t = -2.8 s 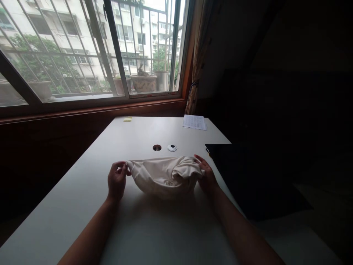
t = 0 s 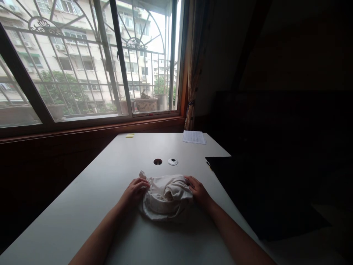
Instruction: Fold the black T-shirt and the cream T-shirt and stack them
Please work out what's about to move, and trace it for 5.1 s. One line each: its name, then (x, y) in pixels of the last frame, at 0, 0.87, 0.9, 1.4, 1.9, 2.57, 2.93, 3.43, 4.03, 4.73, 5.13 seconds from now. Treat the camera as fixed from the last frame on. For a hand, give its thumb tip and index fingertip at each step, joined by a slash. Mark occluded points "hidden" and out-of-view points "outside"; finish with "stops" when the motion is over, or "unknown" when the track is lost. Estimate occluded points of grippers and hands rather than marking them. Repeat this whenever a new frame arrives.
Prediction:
cream T-shirt: (167, 197) (172, 195) (172, 196) (173, 199) (161, 198) (164, 189) (160, 187) (160, 188) (162, 191) (162, 193) (175, 194)
left hand: (147, 188)/(150, 187) (158, 203)/(160, 197) (159, 205)/(161, 198) (146, 189)/(149, 190) (129, 180)/(130, 176) (157, 208)/(162, 205) unknown
right hand: (189, 186)/(181, 179) (195, 176)/(194, 171) (196, 176)/(194, 171) (191, 180)/(187, 178) (202, 172)/(196, 171) (187, 188)/(184, 186) (211, 171)/(210, 169) (218, 168)/(217, 166) (183, 199)/(181, 192) (208, 176)/(204, 172) (221, 171)/(221, 170)

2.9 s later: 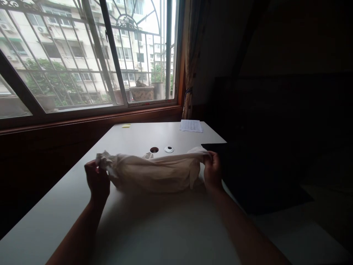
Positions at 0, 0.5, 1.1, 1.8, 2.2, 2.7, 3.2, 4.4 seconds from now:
cream T-shirt: (156, 172) (155, 173) (158, 176) (156, 177) (170, 178) (174, 174) (173, 183) (172, 179)
right hand: (205, 155)/(205, 153) (212, 152)/(212, 151) (178, 182)/(176, 176) (202, 159)/(198, 157) (215, 155)/(215, 155) (173, 185)/(169, 173) (185, 164)/(185, 171) (177, 180)/(182, 177)

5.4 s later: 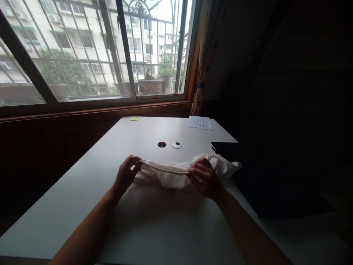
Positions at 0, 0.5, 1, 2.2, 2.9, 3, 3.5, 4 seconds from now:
left hand: (141, 163)/(140, 162) (136, 159)/(135, 158) (140, 163)/(135, 157) (139, 167)/(136, 159) (141, 167)/(139, 158) (140, 168)/(138, 158) (141, 167)/(137, 151) (148, 175)/(150, 165)
right hand: (189, 175)/(187, 175) (174, 196)/(166, 192) (174, 192)/(166, 188) (177, 184)/(168, 181) (174, 188)/(166, 188) (175, 183)/(167, 180) (181, 174)/(178, 172) (198, 164)/(197, 167)

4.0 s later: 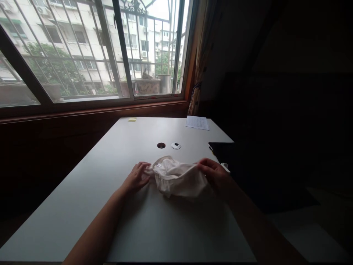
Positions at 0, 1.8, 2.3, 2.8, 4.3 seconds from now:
cream T-shirt: (179, 179) (169, 172) (152, 162) (178, 154) (176, 206)
left hand: (150, 176)/(152, 167) (114, 113)/(105, 115) unknown
right hand: (199, 166)/(198, 169) (195, 144)/(201, 130) (184, 178)/(181, 179) (236, 117)/(232, 114) (164, 174)/(158, 172)

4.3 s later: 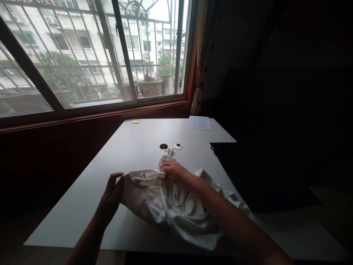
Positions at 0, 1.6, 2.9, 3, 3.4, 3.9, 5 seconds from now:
cream T-shirt: (176, 204) (164, 158) (166, 180) (174, 192) (180, 199) (178, 191) (172, 191)
left hand: (122, 178)/(123, 177) (109, 120)/(106, 113) (125, 206)/(125, 206) unknown
right hand: (166, 175)/(160, 172) (217, 112)/(220, 104) (203, 185)/(201, 185) (208, 203)/(207, 204) (206, 174)/(196, 167) (208, 154)/(206, 155) (200, 167)/(198, 164)

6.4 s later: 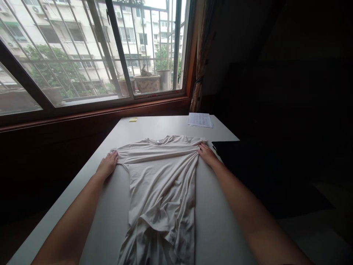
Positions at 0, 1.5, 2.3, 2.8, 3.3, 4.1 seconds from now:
cream T-shirt: (163, 188) (160, 179) (159, 180) (162, 181) (167, 183) (173, 189)
left hand: (117, 158)/(117, 153) (124, 150)/(117, 146) (130, 198)/(130, 191) (142, 235)/(141, 226) (145, 236)/(145, 223) (130, 240)/(133, 242)
right hand: (199, 150)/(198, 146) (189, 151)/(188, 146) (184, 171)/(182, 170) (191, 207)/(182, 204) (227, 213)/(222, 210) (249, 215)/(244, 211)

